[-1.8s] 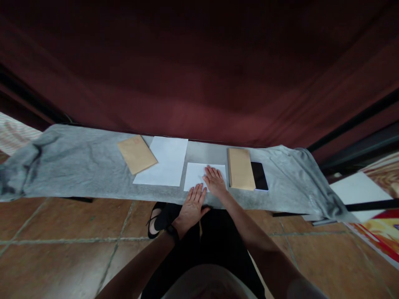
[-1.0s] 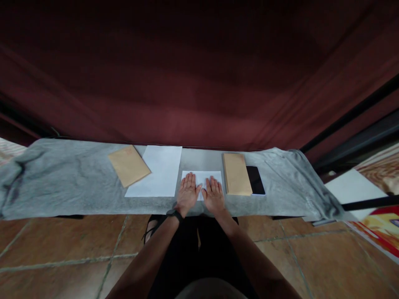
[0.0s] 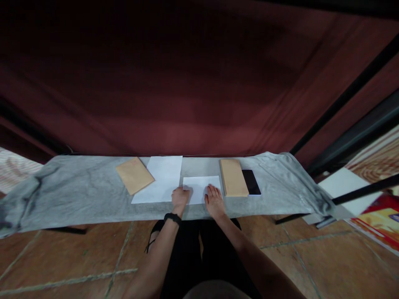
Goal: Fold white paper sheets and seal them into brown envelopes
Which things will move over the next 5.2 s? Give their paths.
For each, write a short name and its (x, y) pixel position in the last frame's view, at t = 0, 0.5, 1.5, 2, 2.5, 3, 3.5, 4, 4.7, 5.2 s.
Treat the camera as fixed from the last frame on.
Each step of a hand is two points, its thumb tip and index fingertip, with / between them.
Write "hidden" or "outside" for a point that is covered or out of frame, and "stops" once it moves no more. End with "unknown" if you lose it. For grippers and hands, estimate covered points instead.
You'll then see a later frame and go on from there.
folded white paper sheet: (202, 189) (196, 176) (200, 195) (199, 196) (200, 190) stops
left hand: (186, 193)/(185, 191) (183, 179)/(184, 180) (213, 203)/(214, 192) (200, 193)/(201, 184) (186, 209)/(189, 204) (186, 195)/(187, 200) (187, 189)/(187, 192) (187, 189)/(185, 190) (188, 187)/(186, 187) (192, 188)/(191, 188)
right hand: (207, 196)/(207, 187) (212, 195)/(211, 184) (215, 215)/(206, 203) (215, 215)/(206, 202) (213, 208)/(207, 204) (212, 196)/(211, 199) (210, 191)/(213, 193) (210, 191)/(213, 192) (199, 193)/(201, 185) (199, 196)/(200, 186)

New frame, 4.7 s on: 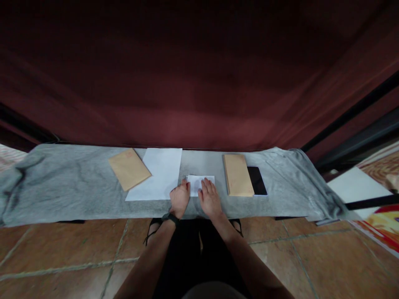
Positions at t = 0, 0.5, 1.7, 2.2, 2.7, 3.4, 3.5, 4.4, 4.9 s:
left hand: (188, 184)/(185, 184) (192, 186)/(192, 185) (191, 196)/(188, 184) (210, 191)/(207, 181) (194, 191)/(193, 179) (194, 195)/(191, 183) (192, 198)/(192, 188) (193, 182)/(195, 180) (194, 192)/(187, 180)
right hand: (200, 192)/(202, 182) (200, 194)/(201, 183) (200, 201)/(201, 190) (208, 201)/(207, 189) (198, 190)/(199, 181) (207, 188)/(213, 178) (207, 189)/(213, 178) (209, 188)/(206, 179) (218, 193)/(215, 186)

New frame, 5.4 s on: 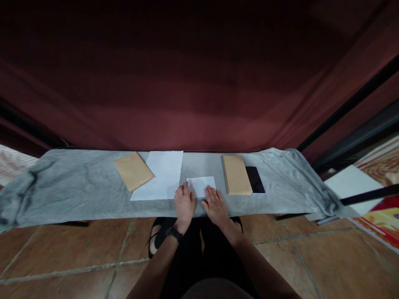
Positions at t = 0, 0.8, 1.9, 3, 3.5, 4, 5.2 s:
left hand: (194, 193)/(190, 182) (198, 192)/(193, 181) (213, 184)/(213, 175) (197, 192)/(192, 180) (206, 205)/(206, 191) (205, 211)/(198, 194) (197, 192)/(192, 182)
right hand: (204, 203)/(205, 190) (210, 198)/(209, 188) (212, 207)/(208, 198) (207, 188)/(210, 177) (205, 192)/(204, 183) (206, 202)/(210, 189) (208, 190)/(211, 180)

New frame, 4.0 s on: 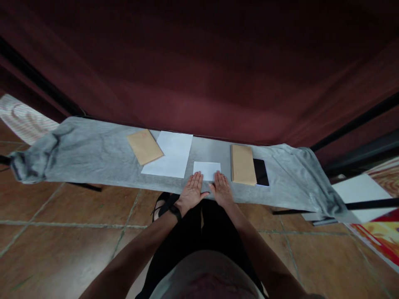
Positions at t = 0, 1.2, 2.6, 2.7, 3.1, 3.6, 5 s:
left hand: (208, 193)/(203, 176) (202, 174)/(199, 165) (203, 174)/(200, 164) (203, 174)/(200, 164) (216, 178)/(216, 170) (222, 176)/(224, 169) (203, 170)/(202, 164)
right hand: (210, 185)/(216, 174) (213, 175)/(218, 166) (211, 174)/(214, 165) (212, 174)/(215, 166) (213, 189)/(213, 180) (214, 189)/(212, 181) (214, 188)/(214, 177)

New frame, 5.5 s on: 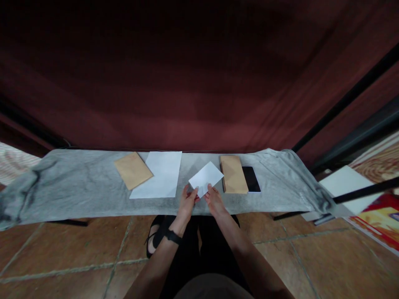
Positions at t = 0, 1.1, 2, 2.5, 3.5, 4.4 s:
folded white paper sheet: (206, 179) (201, 184) stops
left hand: (198, 189)/(190, 184) (205, 191)/(201, 181) (196, 188)/(191, 178) (203, 199)/(203, 188) (201, 201)/(196, 188) (199, 191)/(192, 179)
right hand: (209, 183)/(204, 184) (206, 197)/(204, 187) (204, 185)/(209, 175) (206, 183)/(208, 175) (206, 190)/(208, 179) (206, 190)/(209, 179)

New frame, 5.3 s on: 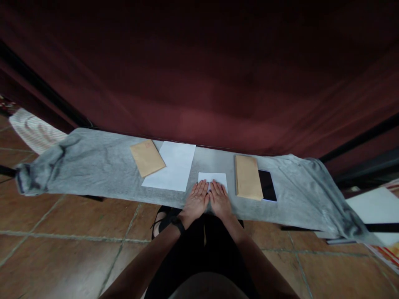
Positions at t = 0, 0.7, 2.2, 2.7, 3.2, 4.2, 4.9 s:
brown envelope: (148, 158) (148, 158) (147, 167) (167, 174) stops
left hand: (208, 196)/(209, 184) (204, 188)/(201, 176) (154, 179)/(150, 179) (190, 188)/(191, 194) (218, 193)/(213, 182) (213, 189)/(208, 176) (216, 206)/(213, 190)
right hand: (212, 194)/(211, 183) (216, 195)/(221, 183) (216, 194)/(221, 184) (216, 194)/(221, 184) (218, 195)/(221, 184) (216, 184)/(221, 174) (217, 186)/(220, 177)

